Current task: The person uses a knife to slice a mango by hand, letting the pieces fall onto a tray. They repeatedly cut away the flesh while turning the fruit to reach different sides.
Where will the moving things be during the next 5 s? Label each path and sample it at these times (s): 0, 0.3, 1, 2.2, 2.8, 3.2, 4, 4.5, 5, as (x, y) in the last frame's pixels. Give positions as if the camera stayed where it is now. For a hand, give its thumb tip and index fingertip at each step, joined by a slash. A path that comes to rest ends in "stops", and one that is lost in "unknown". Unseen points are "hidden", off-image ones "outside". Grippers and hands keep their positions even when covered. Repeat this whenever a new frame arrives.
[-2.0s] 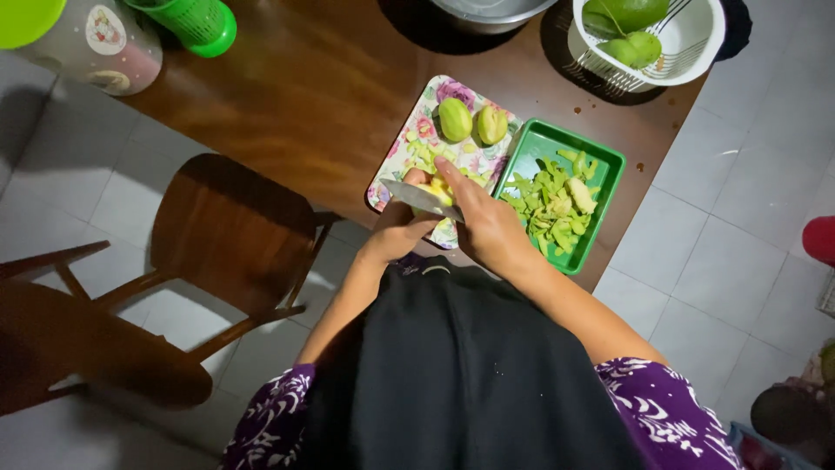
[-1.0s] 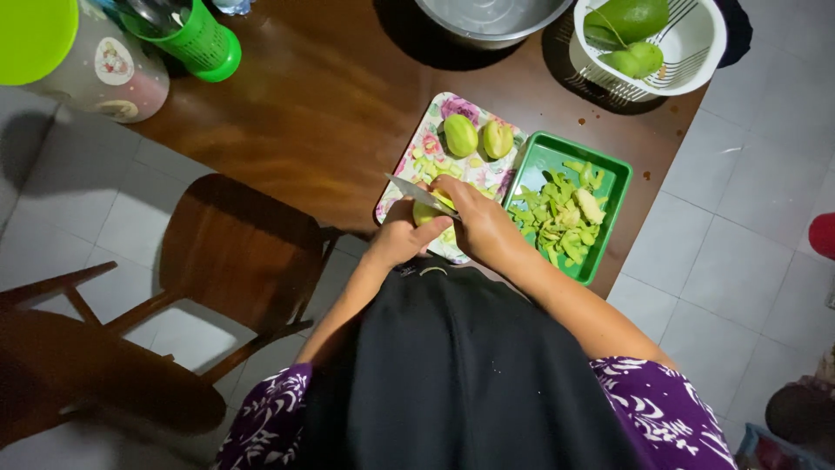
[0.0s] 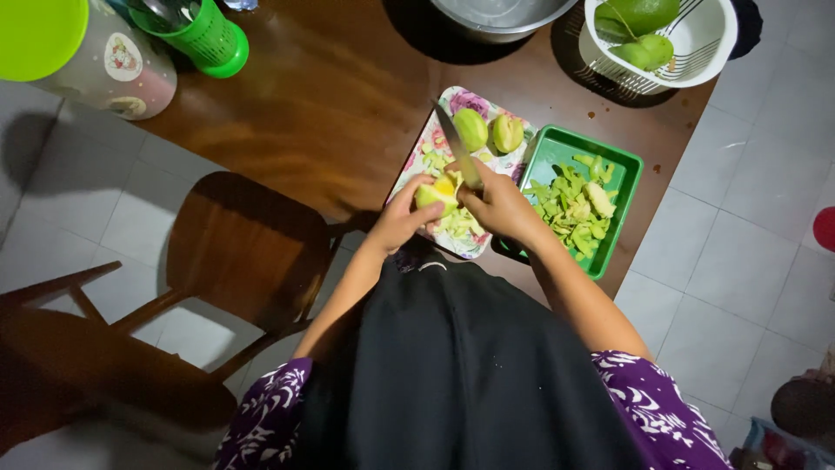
kitchen knife: (468, 170) (472, 167) (447, 184) (454, 164) (433, 176) (440, 162) (478, 163) (472, 182) (473, 192)
peeled, partly cut mango: (437, 197) (424, 176) (438, 186) (418, 171) (424, 162) (434, 166) (436, 175) (452, 171) (458, 183)
left hand: (439, 207)/(439, 188) (412, 171)/(423, 159) (452, 207)/(446, 177) (392, 161)/(408, 170) (402, 157)/(417, 159) (413, 160)/(422, 157) (411, 151)/(441, 160) (458, 189)/(457, 161) (470, 199)/(465, 180)
right hand: (462, 195)/(452, 167) (469, 189)/(469, 159) (468, 210)/(460, 145) (459, 185)/(453, 151) (454, 200)/(450, 142) (454, 181)/(455, 158) (475, 194)/(482, 150) (488, 213)/(494, 150) (490, 216)/(495, 156)

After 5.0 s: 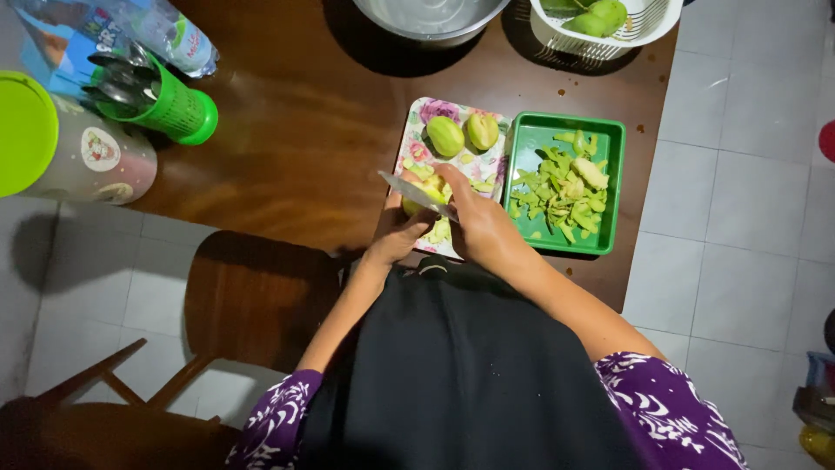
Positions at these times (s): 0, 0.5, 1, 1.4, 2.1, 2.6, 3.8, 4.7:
kitchen knife: (432, 204) (432, 198) (460, 174) (452, 174) (439, 187) (424, 204) (449, 182) (423, 195)
peeled, partly cut mango: (421, 197) (425, 206) (410, 189) (416, 185) (417, 175) (414, 194) (410, 182) (415, 176)
left hand: (435, 210)/(428, 193) (443, 216)/(436, 195) (402, 185)/(411, 171) (398, 178)/(411, 170) (420, 190)/(414, 165) (421, 197)/(423, 176) (395, 177)/(401, 166) (396, 172)/(405, 167)
right hand: (457, 222)/(442, 165) (449, 211)/(436, 186) (462, 201)/(458, 168) (458, 195)/(464, 179) (454, 206)/(448, 152) (451, 219)/(426, 168) (459, 203)/(459, 145) (448, 220)/(437, 161)

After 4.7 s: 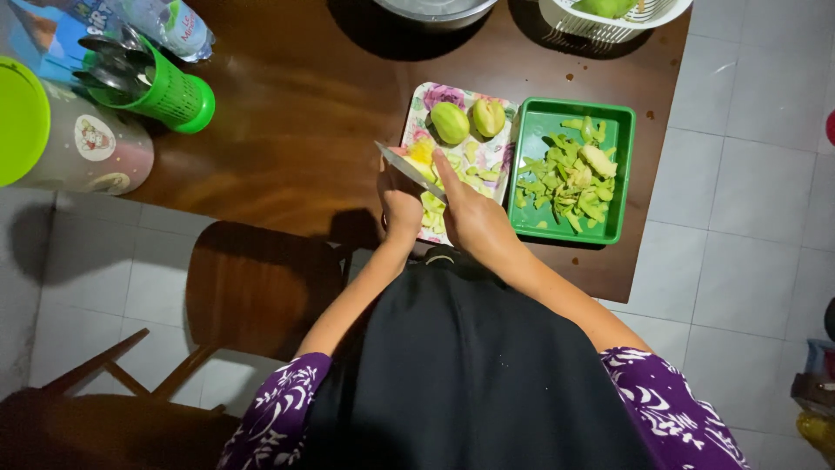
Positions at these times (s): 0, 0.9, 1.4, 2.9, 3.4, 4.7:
kitchen knife: (427, 184) (440, 177) (445, 170) (487, 173) (452, 182) (447, 184)
peeled, partly cut mango: (417, 164) (434, 167) (445, 169) (450, 173) (448, 172) (442, 178)
left hand: (399, 160)/(407, 155) (414, 172)/(420, 167) (427, 166)/(435, 160) (431, 166)/(454, 164) (423, 155)/(439, 157) (422, 166)/(438, 165)
right hand: (452, 210)/(443, 149) (463, 208)/(457, 149) (467, 188)/(456, 142) (485, 190)/(486, 147) (475, 208)/(469, 154) (469, 199)/(462, 153)

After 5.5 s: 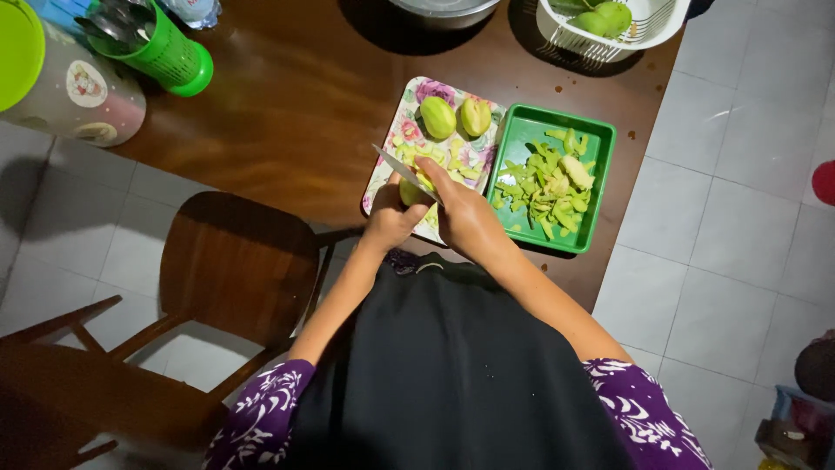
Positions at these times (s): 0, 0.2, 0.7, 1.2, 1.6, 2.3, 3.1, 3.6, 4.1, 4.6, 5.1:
kitchen knife: (421, 185) (422, 181) (431, 183) (461, 168) (440, 173) (431, 180) (440, 164) (418, 179) (421, 179) (421, 178) (439, 165)
peeled, partly cut mango: (416, 189) (418, 191) (423, 201) (414, 176) (414, 180) (422, 183) (416, 169) (415, 161) (414, 169) (417, 176) (421, 172)
left hand: (429, 204)/(420, 171) (433, 199)/(427, 181) (437, 208)/(433, 192) (409, 186)/(409, 166) (398, 177)/(410, 175) (437, 197)/(428, 178) (398, 163)/(409, 165) (389, 160)/(403, 153) (390, 171)/(403, 170) (395, 174)/(407, 169) (390, 162)/(412, 166)
right hand: (445, 205)/(422, 157) (439, 200)/(427, 166) (438, 211)/(429, 179) (443, 189)/(439, 156) (444, 200)/(440, 155) (445, 197)/(438, 142) (449, 190)/(448, 167) (438, 205)/(433, 158) (441, 208)/(438, 148) (436, 196)/(432, 150) (445, 184)/(438, 136)

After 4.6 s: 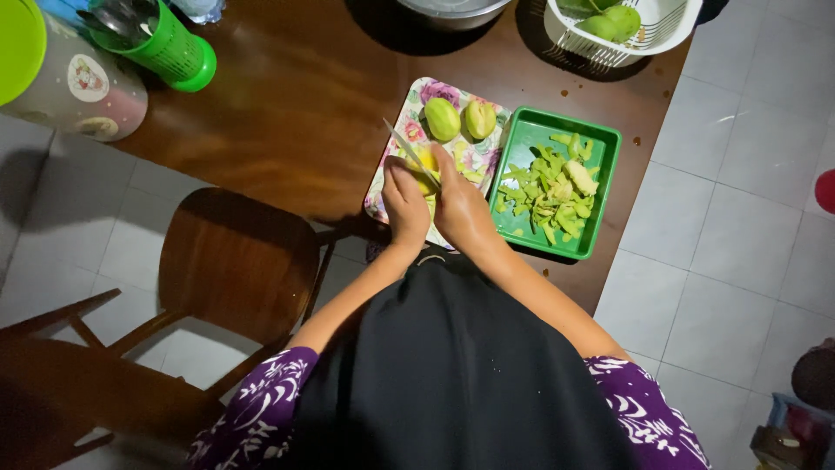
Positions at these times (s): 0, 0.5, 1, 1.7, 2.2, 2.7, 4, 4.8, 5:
kitchen knife: (425, 171) (443, 158) (448, 155) (418, 182) (418, 175) (419, 176) (451, 177) (432, 195) (430, 196)
peeled, partly cut mango: (421, 170) (425, 167) (409, 165) (410, 180) (420, 182) (420, 192) (415, 182) (420, 171) (420, 173)
left hand: (400, 167)/(411, 162) (394, 156)/(416, 161) (390, 148)/(408, 157) (395, 155)/(406, 165) (402, 166)/(417, 157) (407, 180)/(414, 176) (411, 188)/(416, 176) stops
right hand: (440, 189)/(438, 143) (449, 178)/(444, 129) (453, 182)/(456, 150) (438, 202)/(430, 148) (439, 196)/(428, 159) (437, 183)/(424, 167) (457, 210)/(455, 160) (452, 218)/(441, 164) (452, 218)/(436, 165)

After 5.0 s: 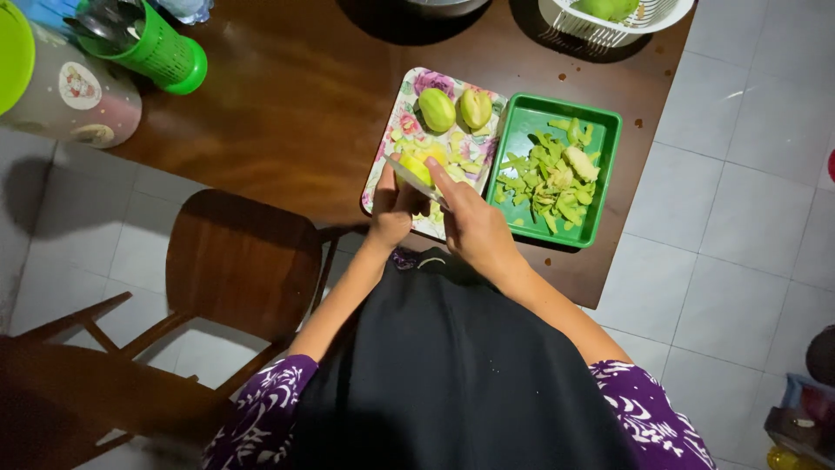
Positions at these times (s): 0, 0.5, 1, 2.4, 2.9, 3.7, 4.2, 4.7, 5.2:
kitchen knife: (429, 192) (430, 193) (427, 185) (457, 164) (436, 162) (411, 186) (414, 177) (429, 162) (433, 161)
peeled, partly cut mango: (419, 168) (417, 174) (418, 182) (398, 168) (403, 162) (400, 163) (411, 168) (412, 183) (405, 172)
left hand: (413, 178)/(412, 154) (416, 180)/(423, 170) (422, 192)/(422, 172) (381, 161)/(395, 159) (387, 159)/(395, 160) (394, 185)/(385, 163) (407, 182)/(410, 182) (394, 177)/(399, 177) (384, 155)/(411, 167)
right hand: (452, 213)/(433, 161) (457, 215)/(431, 163) (451, 211)/(430, 157) (451, 186)/(442, 150) (441, 184)/(435, 142) (435, 203)/(421, 159) (434, 193)/(433, 176) (436, 194)/(431, 179) (437, 184)/(428, 152)

